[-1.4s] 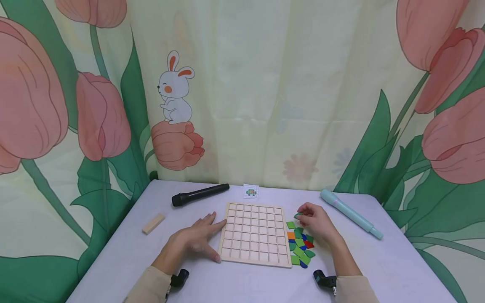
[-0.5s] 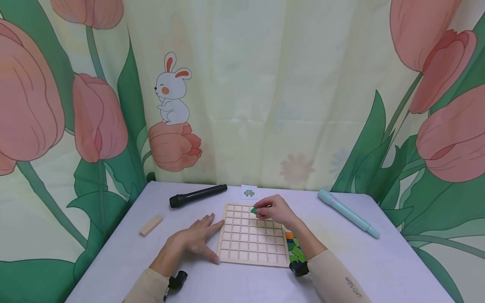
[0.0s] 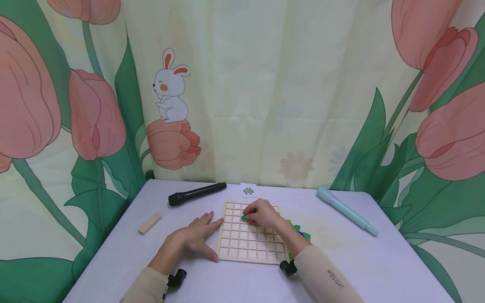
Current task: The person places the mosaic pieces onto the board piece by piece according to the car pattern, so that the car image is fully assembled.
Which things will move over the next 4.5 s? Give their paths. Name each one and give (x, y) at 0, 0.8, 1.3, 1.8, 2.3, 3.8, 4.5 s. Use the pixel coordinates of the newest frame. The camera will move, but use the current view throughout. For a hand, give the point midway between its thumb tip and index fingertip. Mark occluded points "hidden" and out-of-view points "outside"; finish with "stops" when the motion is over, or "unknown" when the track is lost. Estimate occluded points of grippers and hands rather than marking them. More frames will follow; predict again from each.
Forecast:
light green square tile: (289, 222) (289, 222) (289, 222) (289, 222) (289, 222) (288, 214) (265, 204)
right hand: (247, 218) (244, 220) (256, 211) (276, 206) (290, 211) (289, 212) (267, 205)

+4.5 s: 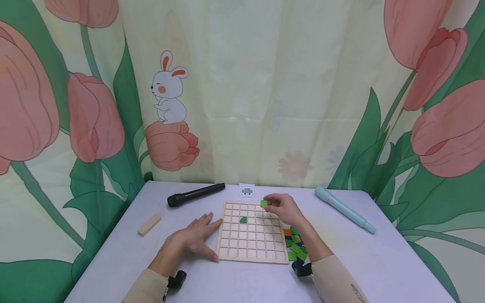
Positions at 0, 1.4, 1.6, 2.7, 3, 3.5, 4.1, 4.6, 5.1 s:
light green square tile: (264, 204) (251, 220) stops
right hand: (266, 205) (253, 222) (252, 222) (267, 210) (278, 211) (289, 216) (297, 228) stops

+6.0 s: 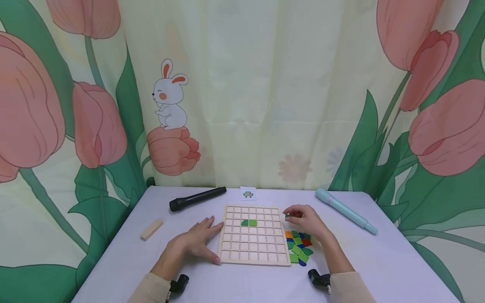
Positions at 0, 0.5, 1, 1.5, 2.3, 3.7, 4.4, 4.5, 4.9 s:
dark green curved tile: (287, 216) (274, 218) (270, 216) (262, 219) (260, 222) stops
right hand: (288, 217) (275, 218) (272, 215) (263, 218) (261, 224) (289, 215) (297, 235) stops

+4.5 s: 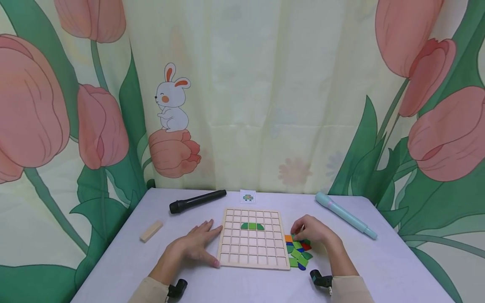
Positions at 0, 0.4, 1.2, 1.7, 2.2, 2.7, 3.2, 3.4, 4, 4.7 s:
dark green curved tile: (295, 237) (295, 235) (282, 222) (264, 220) (247, 225) (238, 231) stops
right hand: (296, 239) (296, 238) (282, 219) (266, 219) (251, 225) (240, 231) (237, 234) (237, 234) (237, 235) (267, 219)

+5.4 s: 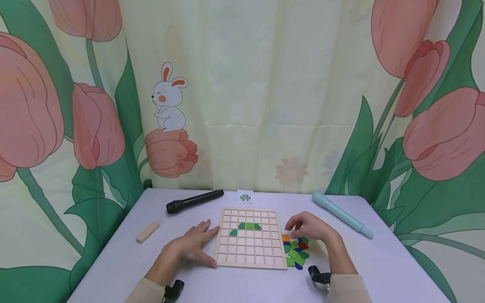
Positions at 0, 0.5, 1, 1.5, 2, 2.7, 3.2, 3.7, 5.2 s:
light green square tile: (295, 245) (293, 244) (293, 244) (293, 241) (292, 240) (281, 223) (266, 219) (251, 223) (241, 232)
right hand: (290, 236) (294, 245) (295, 246) (295, 243) (294, 242) (283, 222) (268, 220) (254, 225) (243, 236)

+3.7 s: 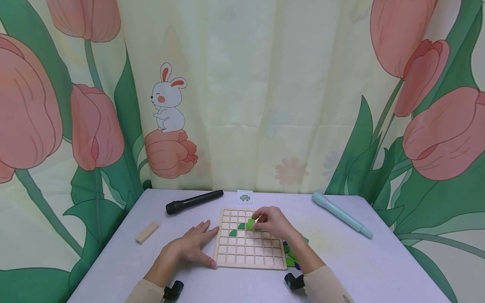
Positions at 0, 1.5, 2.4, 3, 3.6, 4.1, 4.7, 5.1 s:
light green square tile: (251, 223) (241, 233) stops
orange square tile: (285, 237) (285, 237) (285, 237) (285, 237) (285, 237) (284, 234) (287, 231) (286, 225)
right hand: (254, 226) (243, 237) (257, 221) (277, 219) (285, 231) (286, 236) (288, 233) (286, 226)

